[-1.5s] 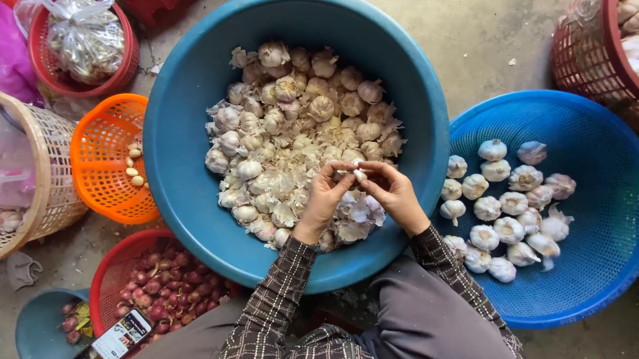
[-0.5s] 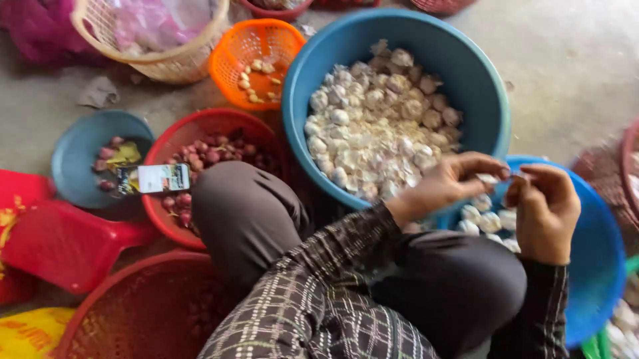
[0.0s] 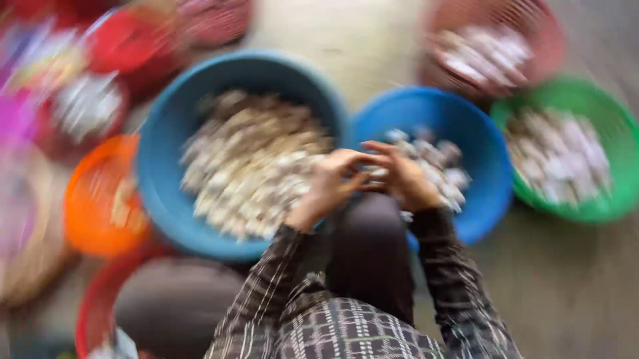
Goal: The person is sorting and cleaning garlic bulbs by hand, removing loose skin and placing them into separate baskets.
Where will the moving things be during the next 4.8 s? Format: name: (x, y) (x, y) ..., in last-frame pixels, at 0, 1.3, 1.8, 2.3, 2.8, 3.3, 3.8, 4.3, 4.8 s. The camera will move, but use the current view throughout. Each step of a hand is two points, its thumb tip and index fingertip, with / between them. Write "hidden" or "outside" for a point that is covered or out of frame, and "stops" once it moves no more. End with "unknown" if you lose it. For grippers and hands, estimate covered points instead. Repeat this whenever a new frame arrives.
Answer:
cream garlic bulb: hidden (213, 313) (203, 327) (205, 304) (213, 306) (209, 310) (235, 289) (250, 155) hidden
left hand: (365, 171)/(366, 152) (192, 314)/(198, 309) (179, 340)/(181, 335) (214, 318)/(219, 322) (216, 318)/(226, 323) (214, 319)/(225, 320) (225, 308)/(239, 306) (242, 319)/(226, 322) (230, 319)/(217, 318)
right hand: (381, 153)/(369, 146) (202, 312)/(186, 299) (215, 338)/(194, 314) (208, 285)/(193, 291) (220, 282)/(214, 294) (218, 320)/(200, 296) (230, 273)/(235, 278) (252, 153)/(252, 168) (229, 263)/(229, 264)

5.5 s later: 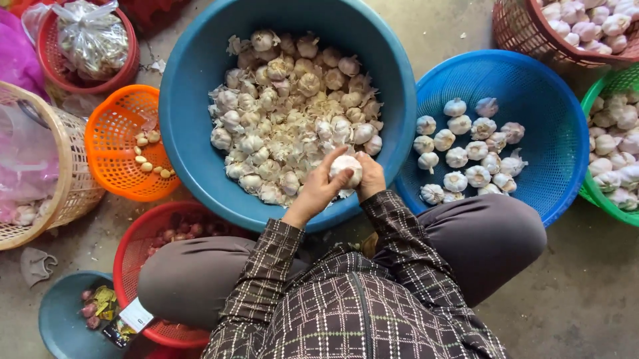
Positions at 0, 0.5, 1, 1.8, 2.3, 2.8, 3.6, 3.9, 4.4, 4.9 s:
large white garlic bulb: (345, 170) (338, 158) (334, 169) (331, 166) (318, 164) (540, 37) hidden hidden hidden hidden
purple-tinged garlic bulb: hidden hidden hidden hidden hidden hidden (311, 163) (323, 170) (328, 181) (320, 172)
left hand: (354, 172)/(349, 145) (340, 165)/(324, 149) (328, 152)/(335, 144) (312, 149)/(331, 150) (310, 150)/(333, 152) (260, 176)/(251, 172) (296, 148)/(306, 168) (311, 163)/(315, 168) (318, 156)/(328, 177) (309, 158)/(316, 167)
right hand: (357, 151)/(349, 155) (348, 157)/(339, 165) (338, 169)/(331, 154) (336, 174)/(338, 150) (354, 158)/(344, 151) (554, 60)/(534, 51) (324, 169)/(320, 158) (336, 162)/(326, 153) (340, 161)/(334, 162) (326, 170)/(323, 163)

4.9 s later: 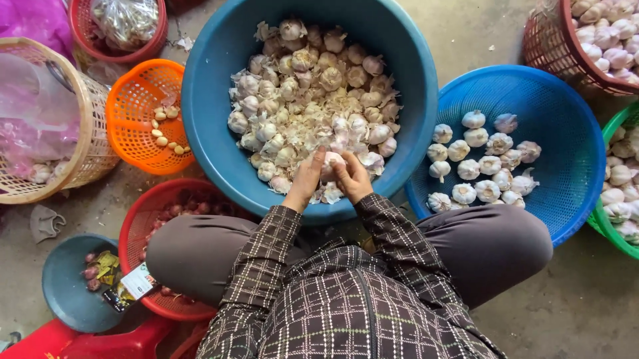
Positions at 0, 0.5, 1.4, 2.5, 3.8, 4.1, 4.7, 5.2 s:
purple-tinged garlic bulb: (332, 165) (324, 161) (488, 157) stops
white garlic bulb: hidden hidden (295, 145) (342, 157) (538, 204) stops
white garlic bulb: hidden hidden hidden hidden (370, 136) (359, 151) (346, 145) (356, 152)
left hand: (324, 149)/(329, 159) (311, 138)/(323, 158) (305, 147)/(295, 140) (334, 144)/(340, 159) (371, 150)/(374, 125) (364, 163)/(363, 137) (353, 160)/(347, 141) (367, 169)/(359, 126)
right hand: (339, 162)/(336, 156) (342, 162)/(344, 162) (349, 153)/(350, 144) (356, 149)/(348, 147) (395, 150)/(397, 139) (370, 146)/(367, 143) (361, 151)/(358, 143) (372, 156)/(368, 151)

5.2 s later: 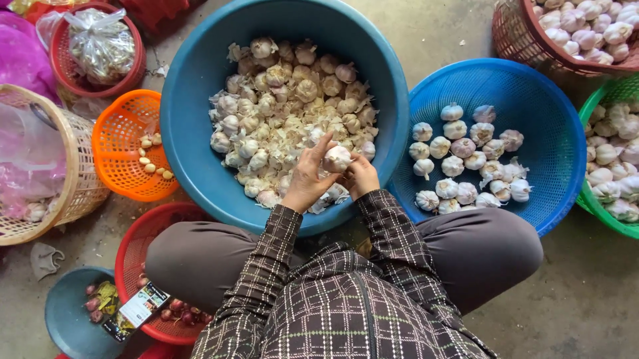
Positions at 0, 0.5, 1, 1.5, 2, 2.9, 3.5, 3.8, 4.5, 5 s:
white garlic bulb: (336, 159) (448, 156) (432, 120) stops
long-stemmed garlic bulb: hidden hidden (320, 170) (327, 179) (331, 176) (337, 173) (332, 168) (332, 171) (335, 169) (330, 171)
left hand: (344, 173)/(330, 132) (342, 162)/(338, 137) (310, 151)/(325, 153) (343, 204)/(330, 148) (325, 165)/(329, 167) (347, 185)/(336, 154) (322, 174)/(319, 152) (320, 174)/(323, 154) (334, 181)/(327, 150) (330, 179)/(327, 159)
right hand: (350, 161)/(346, 156) (431, 142)/(410, 125) (332, 155)/(323, 154) (333, 159)/(327, 160) (337, 159)/(330, 164) (346, 151)/(338, 158) (348, 151)/(343, 159) (352, 147)/(341, 156) (352, 150)/(346, 159) (341, 166)/(333, 163)

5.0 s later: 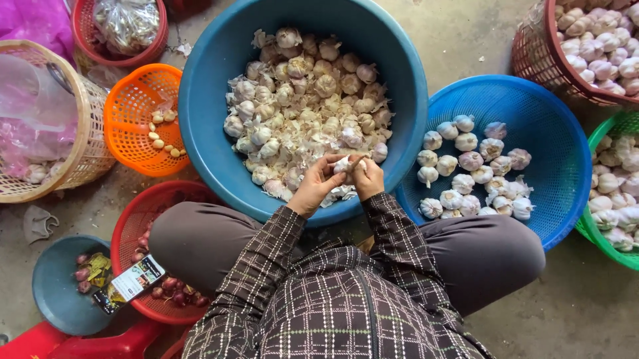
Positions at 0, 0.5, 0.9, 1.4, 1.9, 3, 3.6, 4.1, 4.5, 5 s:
long-stemmed garlic bulb: (344, 167) (345, 161) (344, 161) (358, 166) hidden hidden hidden hidden hidden hidden
pinkish garlic bulb: hidden hidden hidden hidden hidden (378, 148) (380, 147) (404, 149) (463, 148) (463, 148)
left hand: (346, 174)/(345, 154) (332, 155)/(343, 148) (327, 155)/(333, 158) (341, 155)/(349, 143) (358, 154)/(368, 139) (362, 143)/(358, 158) (362, 162)/(352, 169) (364, 176)/(374, 166) (359, 183)/(364, 171) (351, 180)/(357, 172)
right hand: (355, 164)/(347, 160) (365, 152)/(357, 158) (348, 165)/(354, 145) (380, 146)/(369, 150) (609, 188)/(590, 148) (389, 149)/(378, 153) (366, 160)/(384, 134) (395, 159)/(413, 139) (391, 153)/(401, 140) (365, 157)/(373, 142)

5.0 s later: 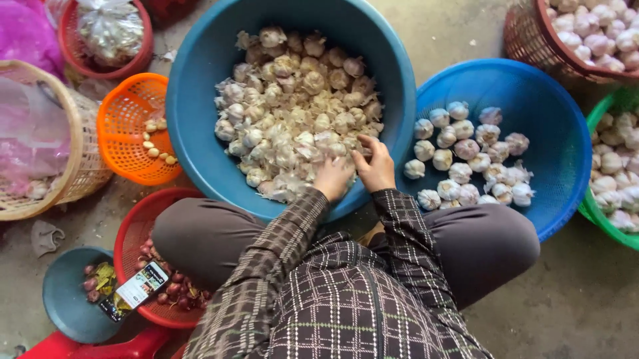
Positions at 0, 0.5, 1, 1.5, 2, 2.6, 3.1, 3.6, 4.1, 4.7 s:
pale pink garlic bulb: hidden (339, 153) (349, 151) (360, 161) (342, 153) (335, 147) (342, 150) (380, 144) hidden hidden
left hand: (343, 177)/(348, 169) (330, 134)/(345, 150) (341, 152)/(346, 136) (352, 167)/(357, 142) (338, 145)/(343, 133) (319, 139)/(328, 133) (350, 158)/(337, 126) (335, 181)/(337, 164) (335, 150)/(340, 150) (354, 153)/(357, 142)
right hand: (353, 154)/(360, 138) (336, 163)/(342, 146) (366, 141)/(355, 153) (378, 137)/(367, 152) (356, 149)/(346, 163) (354, 159)/(354, 153) (348, 158)/(351, 133) (375, 141)/(392, 123) (394, 130)/(401, 130) (362, 159)/(362, 146)

